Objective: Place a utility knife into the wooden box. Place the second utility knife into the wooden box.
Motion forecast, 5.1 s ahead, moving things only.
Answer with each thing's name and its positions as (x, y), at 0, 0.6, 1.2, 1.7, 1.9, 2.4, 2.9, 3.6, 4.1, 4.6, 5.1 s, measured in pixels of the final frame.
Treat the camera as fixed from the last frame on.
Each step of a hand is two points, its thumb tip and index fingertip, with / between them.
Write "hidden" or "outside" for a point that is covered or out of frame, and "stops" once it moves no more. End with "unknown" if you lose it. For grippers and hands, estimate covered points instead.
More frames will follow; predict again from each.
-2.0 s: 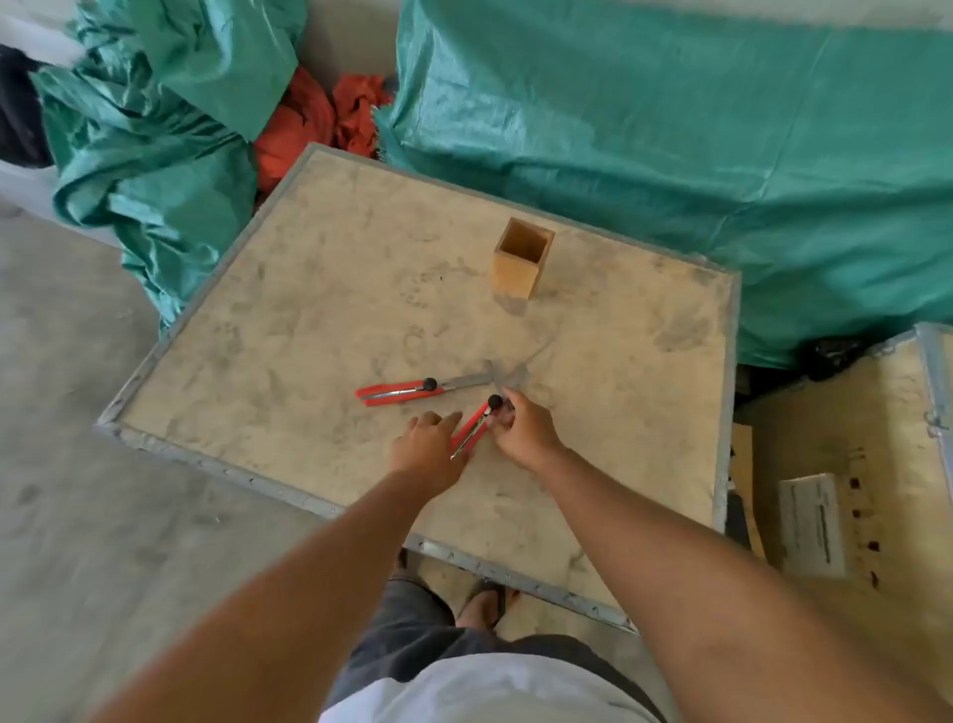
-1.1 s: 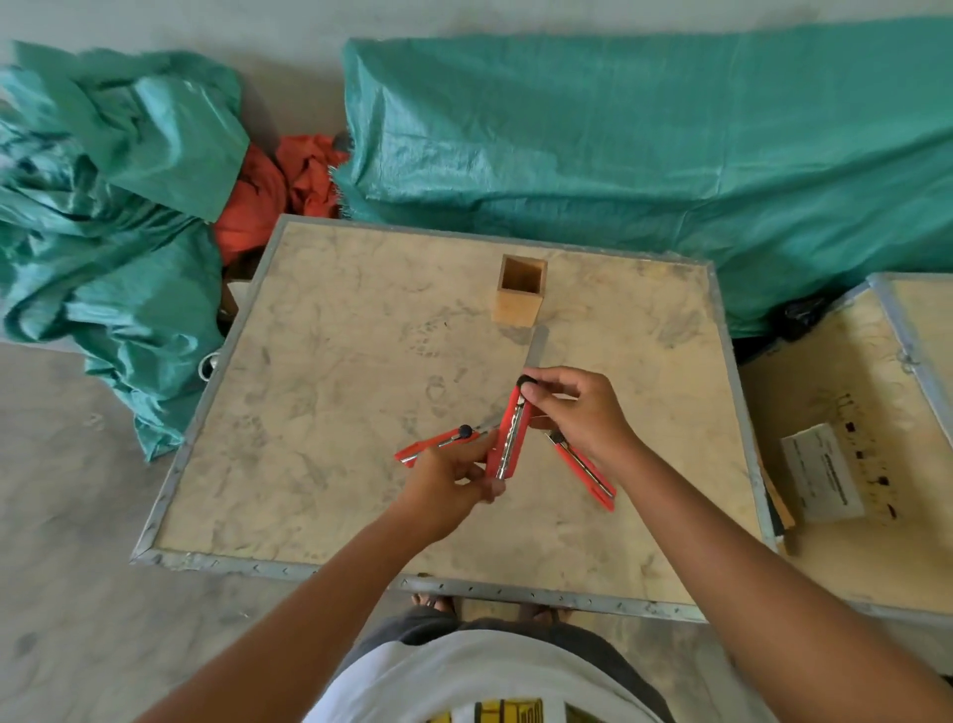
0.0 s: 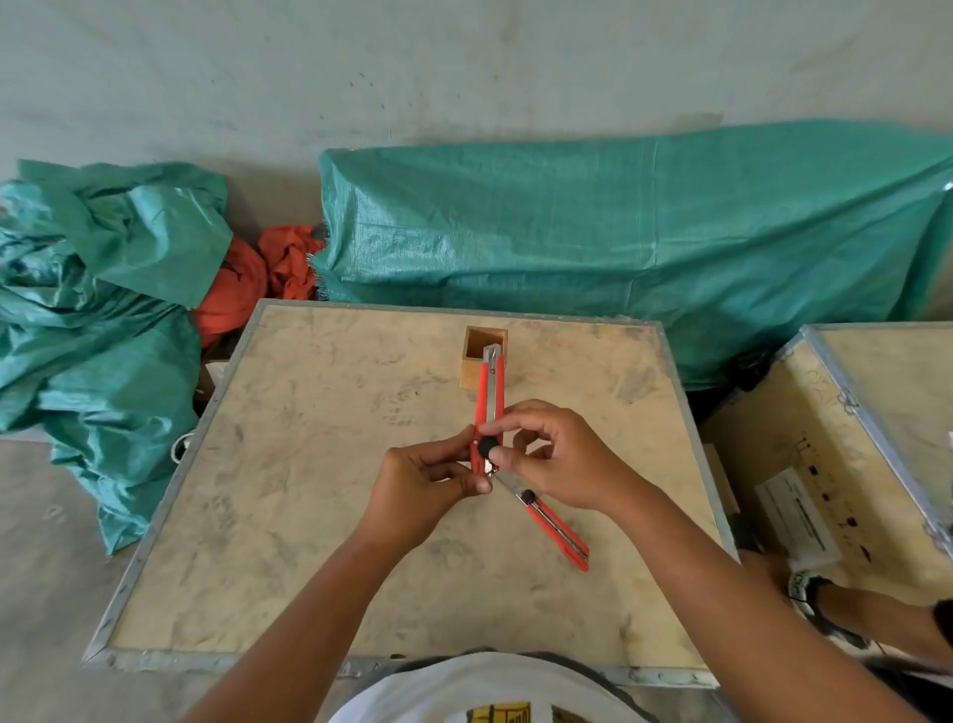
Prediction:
red utility knife: (490, 408) (507, 390) (508, 335) (504, 314) (504, 322) (494, 344) (498, 337) stops
red utility knife: (414, 512) (414, 512) (414, 512) (414, 512) (414, 512) (414, 512) (414, 512) (415, 513) (417, 495) (442, 432) (450, 371)
left hand: (485, 486)/(481, 431) (506, 464)/(505, 409) (502, 385)/(499, 342) (492, 345)/(494, 315) (494, 352)/(475, 315) (496, 362)/(477, 330) (462, 390)/(447, 357) (382, 541)/(398, 515) (399, 531)/(400, 497) (416, 489)/(426, 444) (426, 431)/(434, 392)
right hand: (492, 453)/(480, 431) (506, 432)/(518, 416) (519, 340)/(511, 327) (508, 313)/(503, 303) (505, 324)/(503, 314) (508, 340)/(499, 326) (489, 385)/(486, 369) (426, 515)/(432, 493) (436, 474)/(439, 464) (453, 405)/(449, 387) (451, 398)/(440, 380)

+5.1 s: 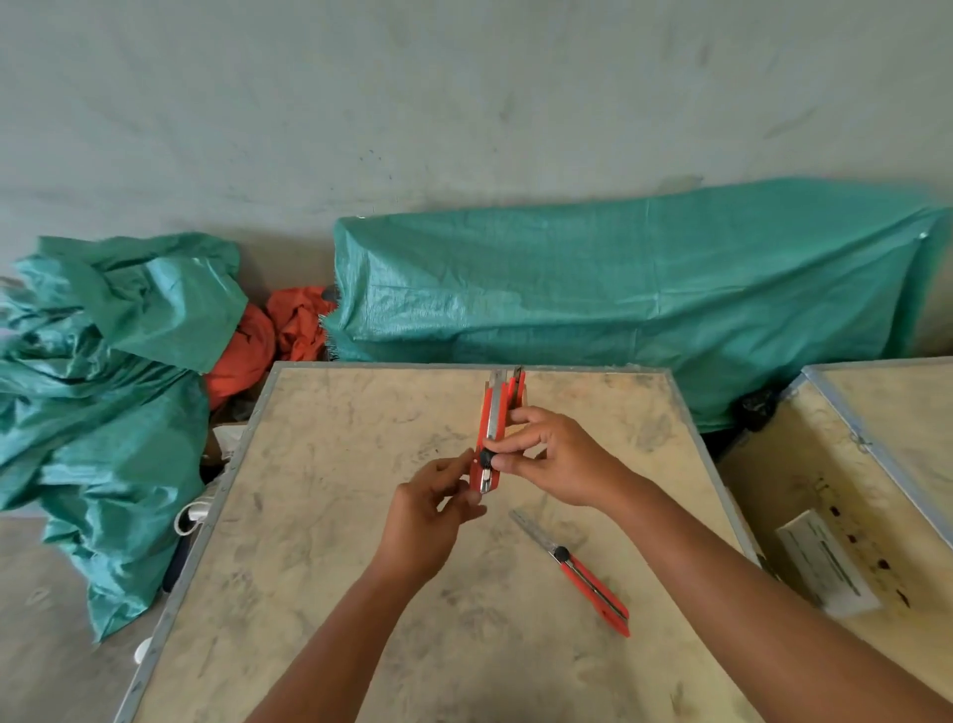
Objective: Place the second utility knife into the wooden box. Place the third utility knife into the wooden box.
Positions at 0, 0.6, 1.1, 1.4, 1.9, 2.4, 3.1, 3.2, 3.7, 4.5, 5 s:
red utility knife: (490, 434) (486, 400) (507, 392) (524, 381) (528, 368) (505, 374) (501, 393) stops
red utility knife: (590, 586) (590, 586) (590, 586) (590, 586) (590, 586) (590, 586) (590, 586) (590, 586) (590, 586) (593, 585) (581, 542)
left hand: (469, 496)/(476, 455) (470, 471)/(475, 425) (491, 459)/(496, 412) (510, 449)/(513, 404) (522, 414)/(522, 383) (506, 412)/(476, 377) (504, 407)/(497, 391) (503, 409)/(492, 390) (541, 514)/(509, 485) (593, 607)/(580, 573) (591, 586)/(575, 550)
right hand: (494, 461)/(481, 443) (484, 439)/(477, 418) (503, 430)/(500, 410) (518, 414)/(527, 403) (536, 375)/(529, 359) (510, 379)/(502, 368) (517, 393)/(507, 381) (522, 397)/(510, 385) (564, 489)/(552, 473) (576, 561)/(562, 553) (575, 509)/(566, 494)

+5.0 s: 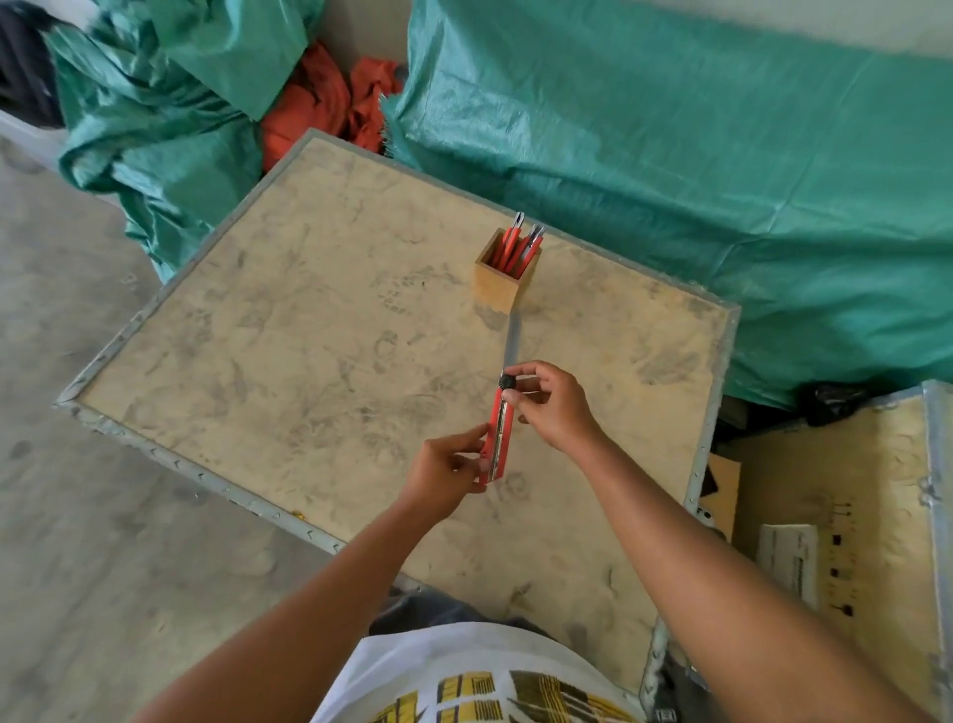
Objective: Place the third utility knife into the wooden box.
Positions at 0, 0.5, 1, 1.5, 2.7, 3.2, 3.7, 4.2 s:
red utility knife: (499, 426) (473, 368) (454, 300) (424, 290) (419, 286) (429, 271) (505, 217) (529, 211)
left hand: (483, 467)/(488, 430) (448, 399)/(459, 364) (413, 345)/(434, 315) (383, 329)/(410, 300) (376, 328)/(400, 298) (388, 312)/(410, 284) (455, 264)/(482, 232) (494, 247)/(513, 212)
right hand: (508, 393)/(507, 375) (493, 339)/(491, 317) (446, 332)/(446, 307) (405, 332)/(405, 295) (393, 326)/(400, 302) (400, 305)/(427, 267) (506, 232)/(514, 192) (534, 225)/(534, 199)

